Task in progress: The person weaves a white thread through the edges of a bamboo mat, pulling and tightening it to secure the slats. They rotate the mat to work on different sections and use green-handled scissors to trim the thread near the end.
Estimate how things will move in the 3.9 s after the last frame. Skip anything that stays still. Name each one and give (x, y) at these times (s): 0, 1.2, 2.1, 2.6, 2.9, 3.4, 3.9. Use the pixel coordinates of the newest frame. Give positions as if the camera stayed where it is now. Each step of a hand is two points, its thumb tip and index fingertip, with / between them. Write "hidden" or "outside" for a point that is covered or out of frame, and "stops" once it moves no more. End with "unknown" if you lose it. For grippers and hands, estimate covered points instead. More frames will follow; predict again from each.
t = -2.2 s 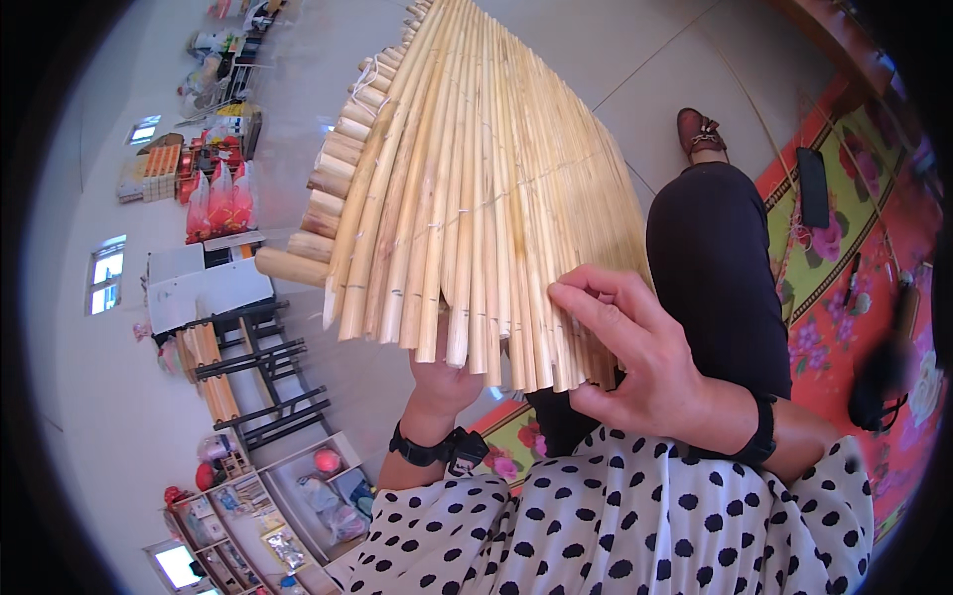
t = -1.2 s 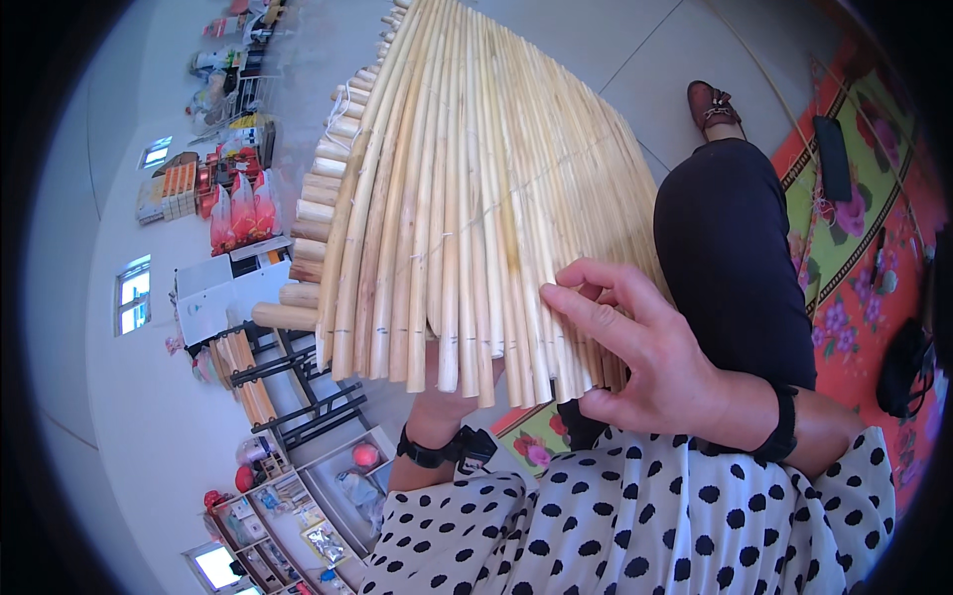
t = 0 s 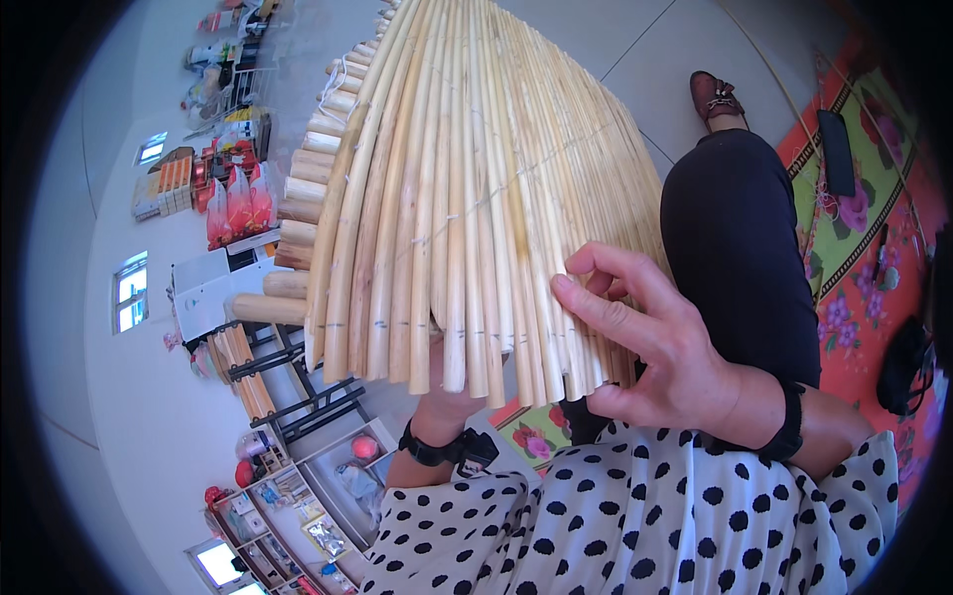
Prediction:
bamboo slat mat: (476, 205) (496, 198) (563, 173) (564, 178) (564, 178) (636, 125) (635, 142)
long white thread with needle: hidden hidden hidden (578, 251) (592, 274) (569, 284) (536, 300)
left hand: (497, 348)/(489, 303) (518, 317)/(512, 284) (600, 312)/(580, 305) (598, 323)/(580, 312) (596, 327)/(570, 318) (539, 337)/(526, 341) (520, 314)/(470, 266)
right hand: (595, 386)/(559, 288) (615, 364)/(585, 256) (634, 318)/(658, 297) (616, 314)/(631, 296) (613, 314)/(629, 308) (719, 231)/(748, 216) (713, 251)/(738, 235)

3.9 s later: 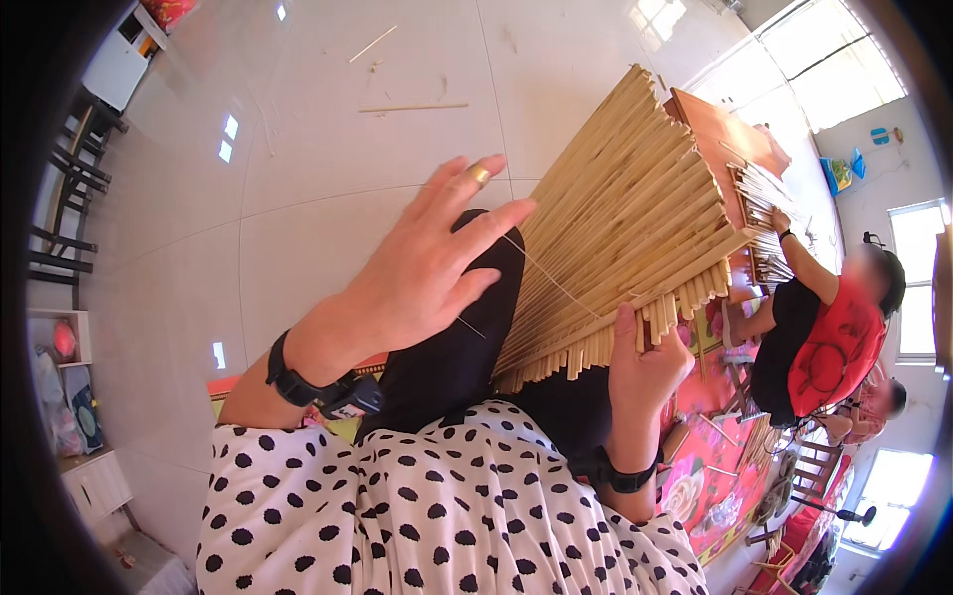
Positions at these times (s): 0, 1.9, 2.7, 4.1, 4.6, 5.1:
bamboo slat mat: (618, 231) (486, 206) (509, 208) (571, 213) (564, 217) (553, 222)
long white thread with needle: (533, 263) hidden hidden (340, 276) stops
short white string: hidden hidden hidden (498, 251) (498, 247) (489, 224)
left hand: (478, 269)/(525, 209) (415, 273)/(412, 193) (429, 349)/(412, 277) (507, 210)/(492, 216) (501, 234)/(480, 234) (504, 232)/(475, 220)
right hand: (622, 302)/(633, 303) (497, 354)/(504, 325) (506, 380)/(512, 329) (481, 385)/(468, 351) (478, 391)/(467, 365) (474, 394)/(466, 370)

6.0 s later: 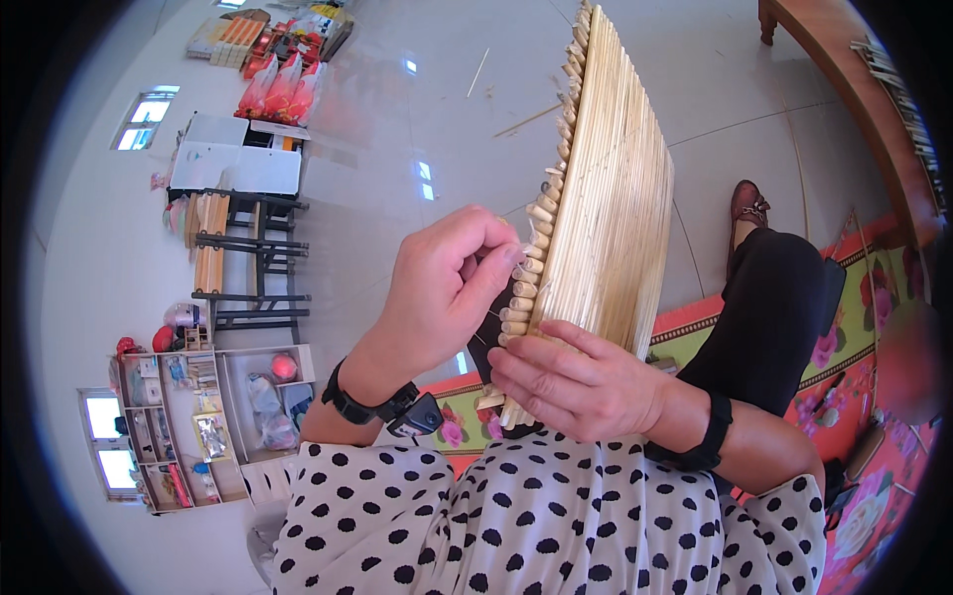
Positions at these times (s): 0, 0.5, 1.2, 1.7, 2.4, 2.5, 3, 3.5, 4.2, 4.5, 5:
bamboo slat mat: (603, 216) (589, 213) (578, 237) (591, 244) (606, 238) (610, 240) (625, 247) (623, 245) (638, 257) (631, 247) (623, 214)
short white string: (527, 253) (539, 270) (621, 328) (668, 342) (683, 357) (688, 360) (693, 371) (683, 317) (673, 318) (650, 305) (622, 283)
left hand: (512, 250)/(502, 256) (526, 280)/(519, 276) (493, 264)/(497, 210) (600, 294)/(605, 263) (619, 272)/(615, 270) (626, 277)/(621, 273) (640, 288)/(629, 281) (635, 291)/(622, 285) (644, 354)/(635, 345) (637, 302)/(627, 290) (620, 266)/(614, 257)
right hand: (537, 397)/(508, 371) (545, 371)/(534, 339) (582, 311)/(586, 305) (655, 317)/(659, 319) (692, 345)/(696, 348) (698, 350)/(702, 354) (710, 362)/(708, 368) (730, 349)/(728, 337) (713, 333)/(720, 304) (697, 341)/(701, 306) (655, 363)/(652, 302)

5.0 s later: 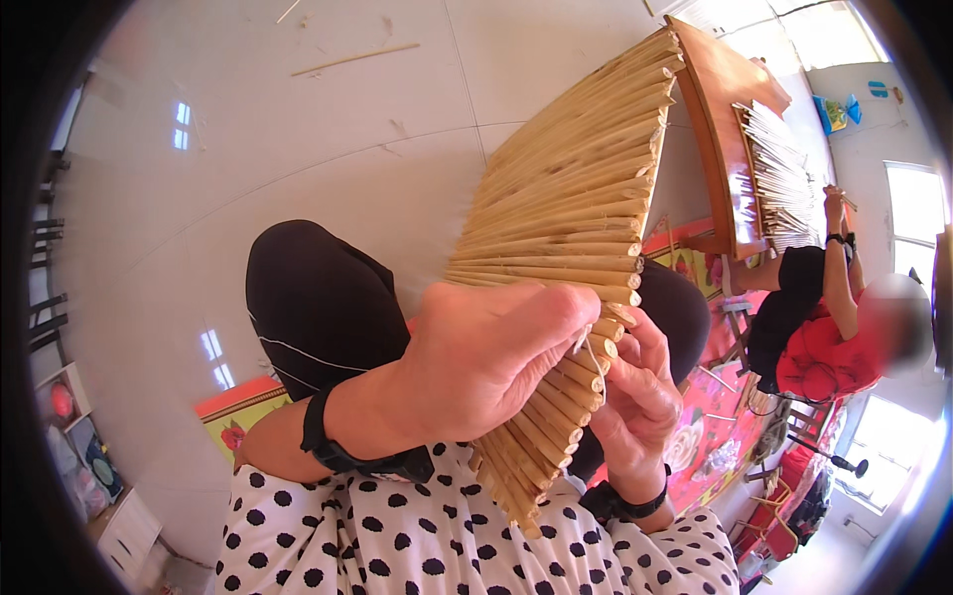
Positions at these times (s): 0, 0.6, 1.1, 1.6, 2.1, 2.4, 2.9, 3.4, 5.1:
bamboo slat mat: (563, 245) (577, 260) (569, 244) (591, 247) (602, 272) (596, 277) (566, 278) (542, 283) (555, 279)
short white string: (590, 348) (548, 338) (505, 344) (535, 347) (566, 340) (592, 340) (634, 350) (652, 351) (676, 334)
left hand: (577, 322)/(579, 315) (523, 318)/(508, 304) (542, 345)/(513, 299) (556, 347)/(541, 309) (576, 350)/(559, 309) (568, 336)/(557, 335) (602, 328)/(567, 336) (627, 322)/(574, 337) (605, 321)/(584, 320)
right hand: (580, 406)/(601, 358) (560, 421)/(568, 345) (541, 413)/(562, 330) (553, 415)/(587, 326) (578, 390)/(615, 321) (629, 355)/(664, 293) (668, 354)/(692, 298) (671, 359)/(659, 371) (711, 344)/(712, 312)

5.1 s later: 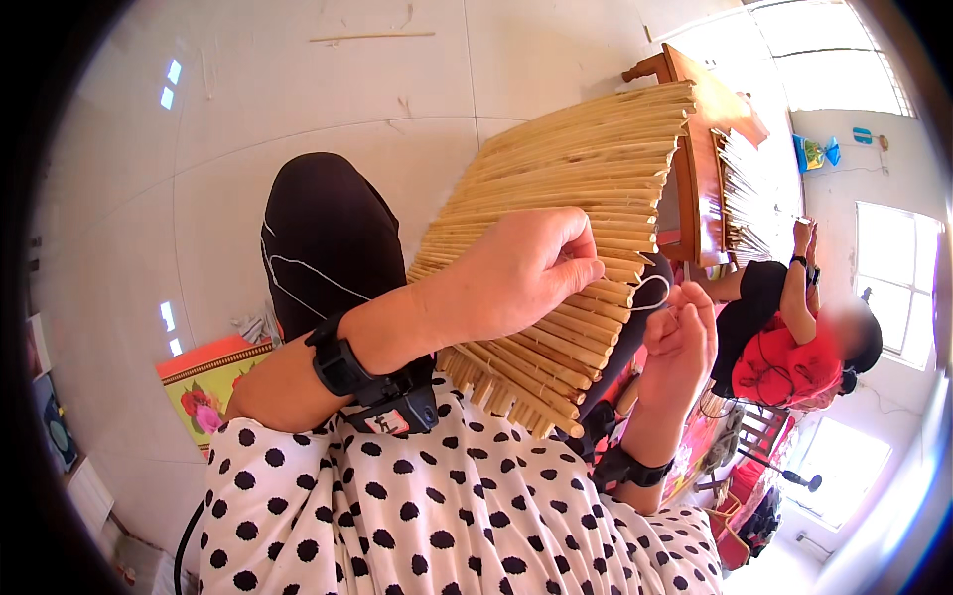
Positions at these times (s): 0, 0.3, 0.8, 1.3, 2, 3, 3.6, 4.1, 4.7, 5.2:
bamboo slat mat: (558, 231) (559, 226) (558, 225) (559, 222) (553, 239) (517, 201) (488, 210) (475, 196) (455, 201) (458, 186)
short white string: (652, 290) (642, 290) (646, 310) (627, 269) (640, 279) (492, 178) (414, 159) (392, 153) (358, 152) hidden
left hand: (598, 267)/(579, 268) (599, 267)/(579, 266) (599, 271)/(581, 270) (619, 264)/(600, 254) (630, 266)/(605, 258) (491, 185)/(496, 170) (452, 196)/(420, 135) (427, 204)/(403, 114) (410, 203)/(391, 132) (409, 173)/(384, 153)
right hand: (680, 307)/(681, 282) (633, 318)/(664, 267) (694, 304)/(689, 298) (623, 292)/(624, 323) (635, 294)/(628, 326) (513, 236)/(519, 264) (449, 400)/(428, 330) (444, 427)/(404, 396) (439, 407)/(396, 358) (437, 410)/(392, 357)

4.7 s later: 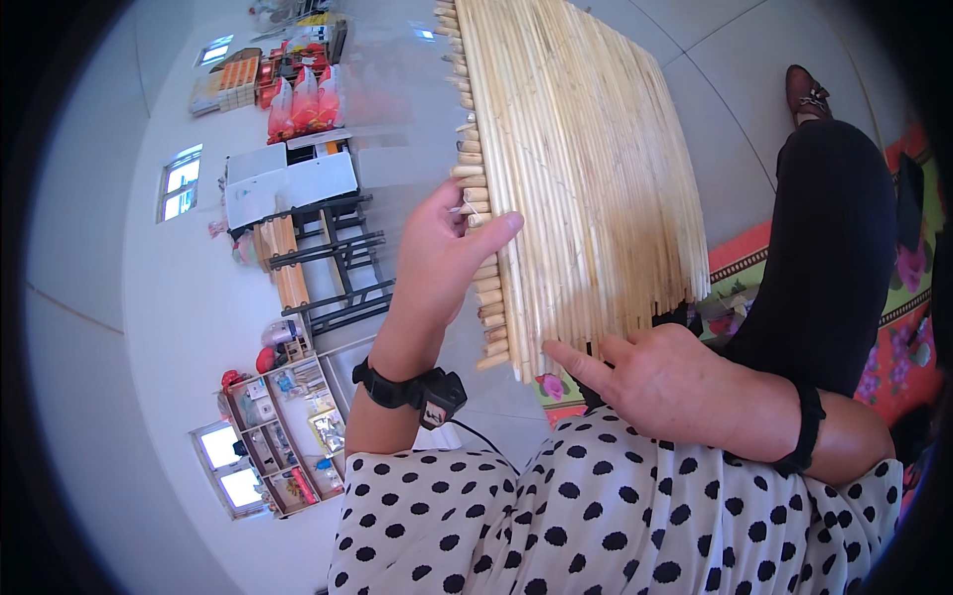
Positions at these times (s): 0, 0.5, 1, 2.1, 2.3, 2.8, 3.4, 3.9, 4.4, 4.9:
bamboo slat mat: (581, 190) (582, 175) (560, 200) (503, 285) (505, 284) (506, 283) (507, 277) (517, 255) (517, 218) (527, 192)
left hand: (517, 221)/(499, 171) (513, 198)/(510, 185) (463, 260)/(470, 237) (456, 317)/(469, 298) (455, 316)/(467, 297) (452, 316)/(465, 299) (453, 315)/(464, 292) (447, 312)/(463, 293) (472, 325)/(474, 294) (478, 325)/(481, 296)
right hand: (619, 388)/(555, 339) (618, 391)/(552, 338) (636, 341)/(580, 296) (540, 411)/(497, 395) (541, 413)/(498, 398) (535, 394)/(498, 375) (530, 393)/(491, 376) (537, 397)/(497, 383) (537, 394)/(498, 380) (551, 387)/(498, 383)

